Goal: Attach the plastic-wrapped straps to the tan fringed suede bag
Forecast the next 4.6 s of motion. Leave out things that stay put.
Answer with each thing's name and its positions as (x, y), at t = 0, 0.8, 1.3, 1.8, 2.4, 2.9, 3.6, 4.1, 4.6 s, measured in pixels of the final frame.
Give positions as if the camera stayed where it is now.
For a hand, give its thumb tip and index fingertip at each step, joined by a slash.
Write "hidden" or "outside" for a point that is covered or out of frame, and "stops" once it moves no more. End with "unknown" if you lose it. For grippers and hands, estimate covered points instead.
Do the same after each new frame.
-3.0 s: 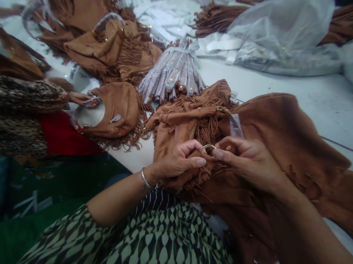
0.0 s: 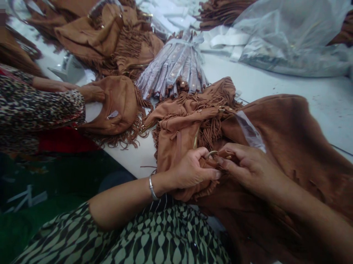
plastic-wrapped strap: (253, 135) (258, 133) (234, 130) (251, 122) (249, 126) (243, 131) (231, 134) (226, 137) (226, 138)
gold metal ring: (213, 156) (216, 159) (210, 150) (212, 153) (210, 152) (213, 158) (213, 162) (215, 166) (213, 166)
left hand: (227, 176)/(210, 165) (227, 172)/(211, 164) (224, 169)/(209, 156) (226, 169)/(219, 154) (211, 150)/(218, 162) (210, 150)/(218, 167) (213, 153)/(215, 174) (215, 154)/(214, 169) (214, 154)/(212, 170)
right hand: (220, 158)/(222, 164) (219, 159)/(220, 164) (213, 157)/(215, 155) (217, 151)/(218, 156) (214, 148)/(215, 152) (223, 146)/(220, 153) (216, 148)/(227, 163) (217, 151)/(227, 165) (214, 149)/(223, 163)

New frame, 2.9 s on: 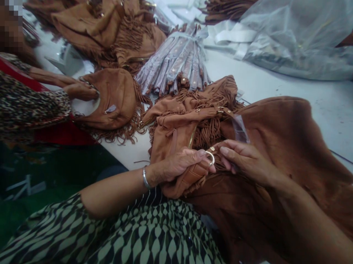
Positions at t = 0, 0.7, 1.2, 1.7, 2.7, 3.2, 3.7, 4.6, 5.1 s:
tan fringed suede bag: (185, 135) (181, 135) (181, 135) (180, 136) (175, 133) (165, 130) (178, 126) (177, 130) (178, 132)
plastic-wrapped strap: (241, 132) (228, 135) (223, 137) (223, 138) (216, 137) (189, 172) (201, 161) (224, 138) (221, 137)
gold metal ring: (208, 158) (208, 163) (210, 167) (207, 166) (188, 145) (179, 148) (191, 141) (201, 158) (199, 162)
left hand: (205, 150)/(212, 168) (208, 153)/(209, 175) (211, 155)/(208, 170) (209, 155)/(206, 170) (192, 173)/(187, 139) (183, 159)/(181, 141) (191, 151)/(190, 138) (199, 156)/(203, 169) (201, 164)/(203, 169)
right hand: (219, 147)/(216, 153) (212, 149)/(222, 164) (212, 152)/(222, 166) (209, 150)/(219, 164) (185, 141)/(198, 150) (176, 142)/(187, 148) (188, 134)/(196, 141) (201, 157)/(200, 162) (200, 160)/(201, 165)

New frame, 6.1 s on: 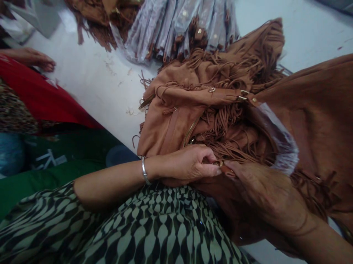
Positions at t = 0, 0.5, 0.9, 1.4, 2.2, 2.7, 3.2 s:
tan fringed suede bag: (190, 114) (188, 113) (190, 113) (189, 112) (188, 113) (185, 118) (180, 120)
plastic-wrapped strap: (286, 142) (283, 141) (287, 142) (288, 144) (291, 136) (270, 137) (248, 138)
gold metal ring: (218, 164) (216, 166) (215, 162) (213, 157) (217, 170) (210, 174) (200, 169)
left hand: (219, 169)/(214, 167) (216, 175)/(212, 168) (212, 169)/(210, 164) (210, 161)/(206, 160) (216, 179)/(216, 169) (211, 180)/(204, 178) (204, 180)/(203, 180)
right hand: (238, 177)/(226, 161) (238, 181)/(229, 166) (235, 180)/(227, 166) (228, 167)/(224, 156) (232, 166)/(224, 158) unknown

